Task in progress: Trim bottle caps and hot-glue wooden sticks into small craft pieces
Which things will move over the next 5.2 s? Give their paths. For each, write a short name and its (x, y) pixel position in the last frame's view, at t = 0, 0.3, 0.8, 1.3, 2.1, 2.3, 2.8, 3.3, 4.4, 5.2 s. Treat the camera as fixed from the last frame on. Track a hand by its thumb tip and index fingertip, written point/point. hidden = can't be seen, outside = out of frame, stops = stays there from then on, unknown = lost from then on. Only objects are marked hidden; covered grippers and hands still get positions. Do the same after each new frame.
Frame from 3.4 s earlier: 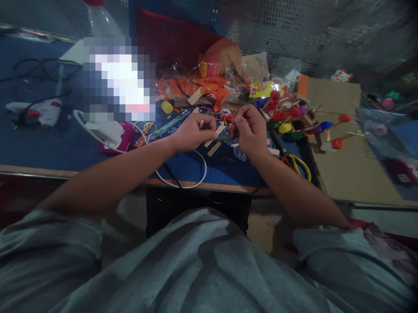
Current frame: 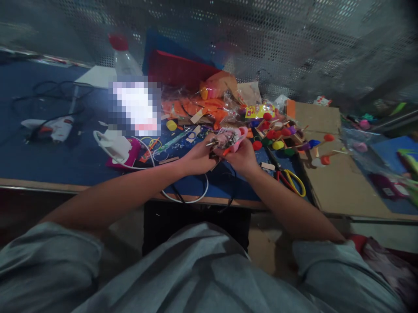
wooden craft stick piece: hidden (213, 132) (230, 145) (225, 147) (224, 150) (225, 148) (227, 144) (227, 145) (220, 136) (219, 133)
pink hot glue gun: (229, 140) (258, 123) (260, 124) (255, 126) (258, 129) (255, 130) (256, 130) (256, 132) (248, 127) (272, 117)
left hand: (222, 160)/(222, 146) (221, 132)/(211, 143) (227, 139)/(225, 131) (230, 143)/(221, 151) (234, 149)/(218, 155) (233, 149)/(219, 156) (233, 147)/(217, 154) (234, 152)/(217, 155) (228, 151)/(223, 123) (227, 151)/(224, 121)
right hand: (209, 151)/(222, 147) (229, 135)/(242, 131) (234, 137)/(244, 130) (228, 135)/(240, 136) (224, 139)/(238, 139) (225, 137)/(237, 137) (227, 136)/(235, 135) (227, 140)/(230, 139) (240, 131)/(237, 133) (256, 120)/(253, 125)

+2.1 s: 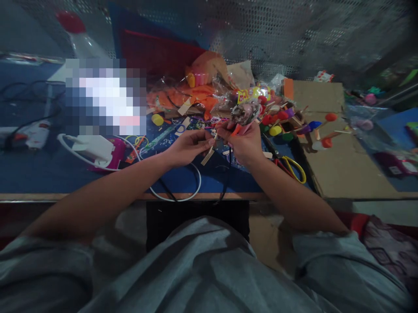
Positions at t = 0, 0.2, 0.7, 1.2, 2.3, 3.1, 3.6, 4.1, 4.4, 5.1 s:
wooden craft stick piece: (213, 143) (214, 140) (215, 136) (215, 137) (207, 127) (206, 124) (205, 124) (205, 127) (206, 129) (207, 129)
pink hot glue gun: (247, 116) (244, 117) (245, 117) (245, 119) (237, 114) (260, 100) (249, 123) (245, 135) stops
left hand: (222, 141)/(208, 148) (221, 141)/(209, 150) (221, 139)/(206, 147) (222, 145)/(207, 149) (216, 144)/(210, 113) (215, 143)/(210, 110) (214, 142)/(207, 112) (211, 151)/(208, 114) (211, 155)/(208, 117) (211, 155)/(210, 116)
right hand: (211, 131)/(228, 129) (212, 128)/(227, 127) (215, 127)/(225, 124) (214, 131)/(219, 130) (228, 120)/(226, 122) (242, 105)/(242, 111) (241, 134)/(235, 143) (234, 149)/(229, 148) (236, 155)/(230, 149) (233, 155)/(226, 147)

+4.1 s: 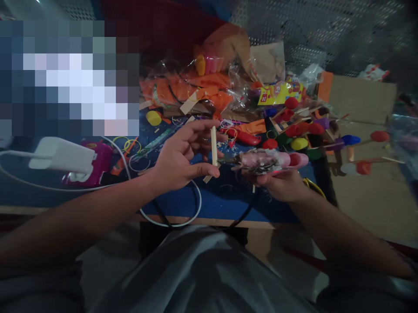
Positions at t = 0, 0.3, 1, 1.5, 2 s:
left hand: (220, 186)/(220, 125) (219, 189)/(220, 128) (219, 189)/(223, 130) stops

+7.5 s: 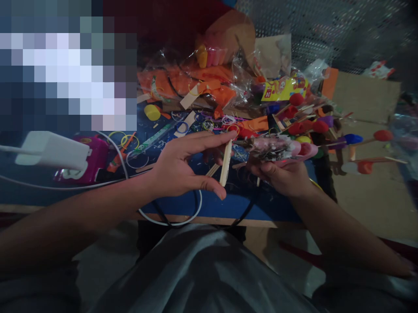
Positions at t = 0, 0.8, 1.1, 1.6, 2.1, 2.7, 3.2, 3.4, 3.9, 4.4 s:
wooden craft stick piece: (226, 163) (226, 161) (226, 161) (226, 156) (225, 154) (221, 144) (224, 153) stops
pink hot glue gun: (279, 149) (279, 148) (278, 148) (277, 146) (277, 144) (300, 127) (289, 125) (284, 126) (290, 129) (291, 141)
single wooden craft stick: (239, 165) (239, 165) (239, 165) (239, 165) (239, 165) (239, 165) (239, 165) (239, 165) (239, 165) (239, 131)
left hand: (222, 205)/(239, 135) (225, 200)/(239, 134) (224, 200)/(239, 132) (228, 195)/(241, 129) (227, 192)/(234, 127) (225, 177)/(225, 124) (221, 188)/(234, 131) (220, 185)/(231, 127) (220, 186)/(232, 132) (222, 179)/(230, 130)
right hand: (259, 166)/(255, 162) (260, 164)/(254, 164) (258, 164)/(254, 163) (258, 162)/(256, 170) (255, 158)/(256, 162) (265, 158)/(275, 138) (243, 146)/(258, 129) (243, 145)/(248, 131) (242, 146)/(247, 141) (228, 159)/(238, 147)

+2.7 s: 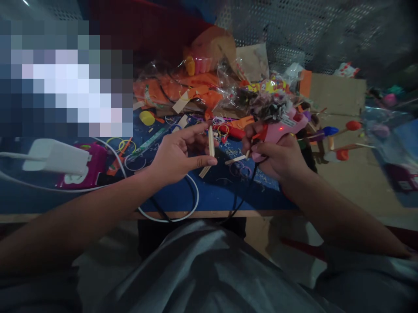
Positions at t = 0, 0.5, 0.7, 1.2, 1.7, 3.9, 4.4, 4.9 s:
wooden craft stick piece: (212, 142) (214, 148) (212, 145) (213, 148) (213, 146) (217, 152) stops
pink hot glue gun: (276, 121) (265, 119) (261, 121) (267, 124) (270, 133) hidden (263, 146) (264, 147)
single wooden craft stick: (236, 159) (236, 159) (236, 159) (236, 159) (227, 130) hidden (225, 154) (225, 154)
left hand: (216, 170)/(214, 124) (213, 179)/(221, 129) (211, 176)/(219, 126) (212, 177)/(220, 130) (212, 169)/(218, 128) (223, 182)/(225, 136) stops
right hand: (250, 151)/(258, 133) (228, 140)/(242, 126) (228, 139)/(234, 129) (228, 141)/(234, 137) (217, 153)/(227, 144) unknown

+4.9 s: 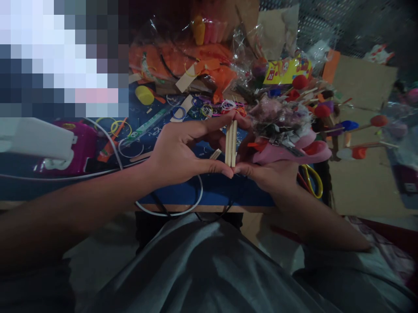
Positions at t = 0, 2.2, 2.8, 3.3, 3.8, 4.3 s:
wooden craft stick piece: (229, 144) (229, 143) (228, 144) (228, 142) (231, 150) (231, 160)
pink hot glue gun: (286, 139) (290, 135) (287, 136) (288, 131) (295, 133) (292, 140)
single wooden craft stick: (234, 144) (233, 143) (232, 143) (231, 143) (234, 149) (234, 161)
left hand: (235, 178)/(243, 121) (234, 179)/(241, 118) (236, 177)/(245, 126) (233, 174)/(243, 128) (236, 181)/(239, 138) (238, 187)/(238, 154)
right hand: (221, 165)/(237, 163) (227, 162)/(236, 157) (227, 159)/(237, 148) (227, 160)/(235, 157) (237, 149)/(236, 148) (233, 155)/(235, 151)

